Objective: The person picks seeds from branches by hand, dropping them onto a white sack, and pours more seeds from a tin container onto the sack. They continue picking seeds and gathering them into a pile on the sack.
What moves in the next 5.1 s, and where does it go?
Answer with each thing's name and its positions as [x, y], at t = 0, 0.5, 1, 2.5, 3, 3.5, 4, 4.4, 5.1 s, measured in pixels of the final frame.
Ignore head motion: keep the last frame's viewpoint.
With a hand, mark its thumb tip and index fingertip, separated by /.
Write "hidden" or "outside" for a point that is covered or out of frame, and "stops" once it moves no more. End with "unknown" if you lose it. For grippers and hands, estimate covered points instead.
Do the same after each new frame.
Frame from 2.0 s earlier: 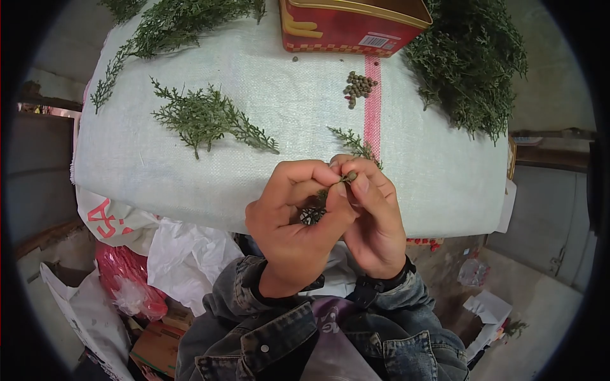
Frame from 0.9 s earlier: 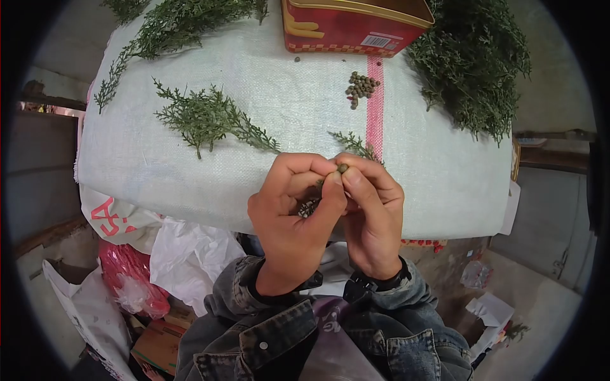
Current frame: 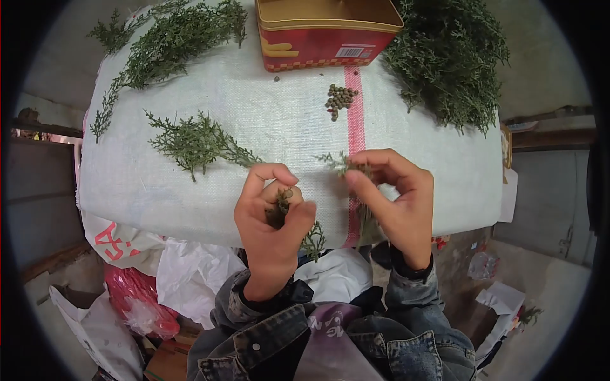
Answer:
bunch of green sprigs with seeds: [291, 219] [306, 239] [291, 223] [287, 243] [301, 241] [307, 236] [311, 229] [311, 225] [290, 221]
small green cypress sprig: [351, 170] [367, 239] [312, 244] hidden hidden hidden hidden hidden hidden
small round seed: hidden hidden hidden [332, 213] [340, 213] [345, 210] [349, 207] [345, 204] hidden
left hand: [298, 195]/[293, 183] [313, 195]/[331, 192] [279, 177]/[311, 191] [313, 222]/[303, 215] [325, 221]/[318, 213] [332, 216]/[330, 210] [336, 211]/[335, 207] [336, 207]/[331, 205] [318, 210]/[303, 193]
right hand: [355, 179]/[356, 161] [333, 197]/[311, 204] [339, 109]/[331, 101] [334, 220]/[326, 201] [341, 220]/[340, 201] [346, 217]/[347, 201] [347, 212]/[346, 197] [346, 208]/[345, 193] [325, 206]/[321, 190]

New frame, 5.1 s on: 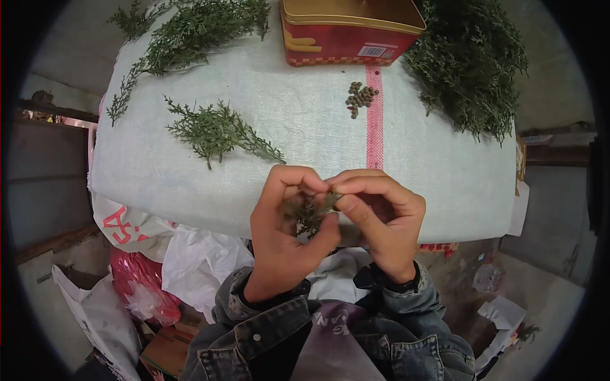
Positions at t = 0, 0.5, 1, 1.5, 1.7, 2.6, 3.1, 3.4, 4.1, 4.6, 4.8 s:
bunch of green sprigs with seeds: [305, 213] [234, 227] [250, 226] [258, 234] [273, 239] [294, 220] [290, 216] [284, 212] [291, 226] [305, 247] [306, 249]
forked green cypress sprig: [220, 128] [220, 128] [234, 161] [298, 179] [313, 202] [319, 227] [323, 224] [308, 231] [315, 243] hidden hidden
small round seed: hidden hidden hidden hidden hidden hidden hidden hidden [358, 150] [368, 192] [368, 200]
left hand: [334, 204]/[320, 187] [234, 186]/[225, 165] [236, 170]/[225, 143] [236, 175]/[240, 143] [264, 179]/[272, 150] [284, 178]/[290, 171] [291, 178]/[291, 171] [274, 169]/[282, 168] [274, 173]/[292, 170] [285, 197]/[293, 195] [306, 208]/[305, 205]
right hand: [341, 201]/[339, 185] [248, 155]/[239, 128] [253, 152]/[248, 148] [347, 207]/[337, 206] [358, 230]/[352, 226] [347, 262]/[354, 257] [365, 109]/[369, 105] [354, 113]/[360, 109] [364, 158]/[362, 146] [373, 192]/[366, 180] [373, 198]/[365, 184]

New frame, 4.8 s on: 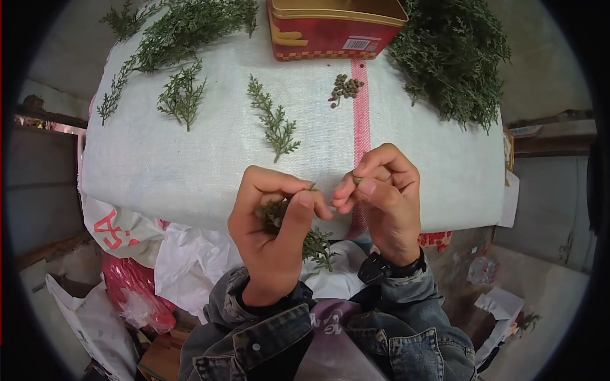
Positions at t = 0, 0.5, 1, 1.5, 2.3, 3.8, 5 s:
bunch of green sprigs with seeds: [297, 231] [298, 220] [295, 214] [291, 211] [288, 210] [237, 220] [290, 209]
slender green cypress sprig: [274, 120] [274, 120] [274, 120] [274, 120] [274, 120] [274, 120] [309, 221]
small round seed: [357, 180] [343, 165] [332, 187] [327, 185] [326, 186] hidden hidden
left hand: [296, 187]/[295, 186] [300, 179]/[294, 178] [318, 188]/[309, 182] [315, 191]/[306, 181] [317, 186]/[309, 185] [247, 170]/[233, 178] [274, 151]/[294, 157]
right hand: [362, 177]/[354, 165] [348, 169]/[337, 154] [335, 198]/[333, 177] [330, 197]/[328, 175] [332, 197]/[328, 175] [279, 176]/[268, 134] [354, 172]/[344, 140]

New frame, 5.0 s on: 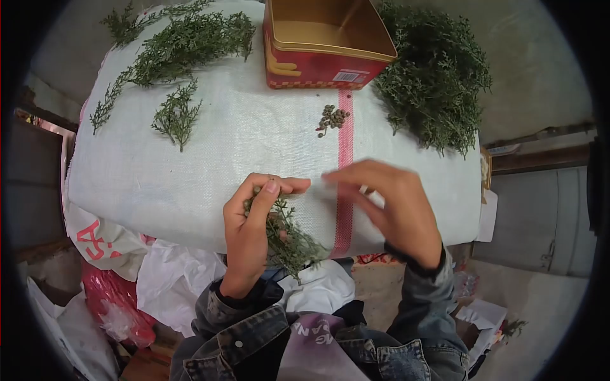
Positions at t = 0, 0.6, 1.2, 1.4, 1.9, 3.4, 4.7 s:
bunch of green sprigs with seeds: [282, 233] [273, 239] [281, 246] [279, 246] [284, 251] [286, 244] [294, 245]
small round seed: hidden hidden hidden hidden [318, 211] [328, 230] [329, 235]
left hand: [269, 180]/[286, 186] [260, 191]/[277, 195] [282, 202]/[292, 198] [284, 203]/[293, 198] [278, 206]/[280, 205] [319, 232]/[306, 227] [318, 241]/[317, 236]
right hand: [340, 201]/[332, 173] [327, 139]/[327, 132] [323, 212]/[323, 200] [319, 219]/[322, 205] [319, 214]/[321, 205] [321, 240]/[332, 228] [327, 245]/[337, 233]

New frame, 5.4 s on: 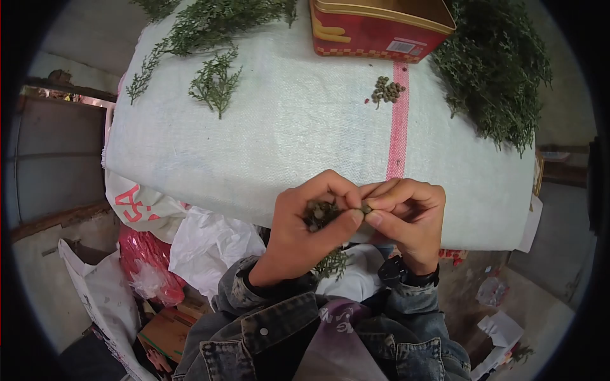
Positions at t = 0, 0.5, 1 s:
bunch of green sprigs with seeds: [324, 229] [186, 162] [199, 153]
bushy green cypress sprig: [216, 83] [216, 83] [248, 101]
left hand: [356, 216]/[349, 207] [182, 101]/[177, 88] [230, 100]/[228, 91]
right hand: [366, 219]/[371, 205] [359, 202]/[347, 194] [359, 205]/[349, 187]

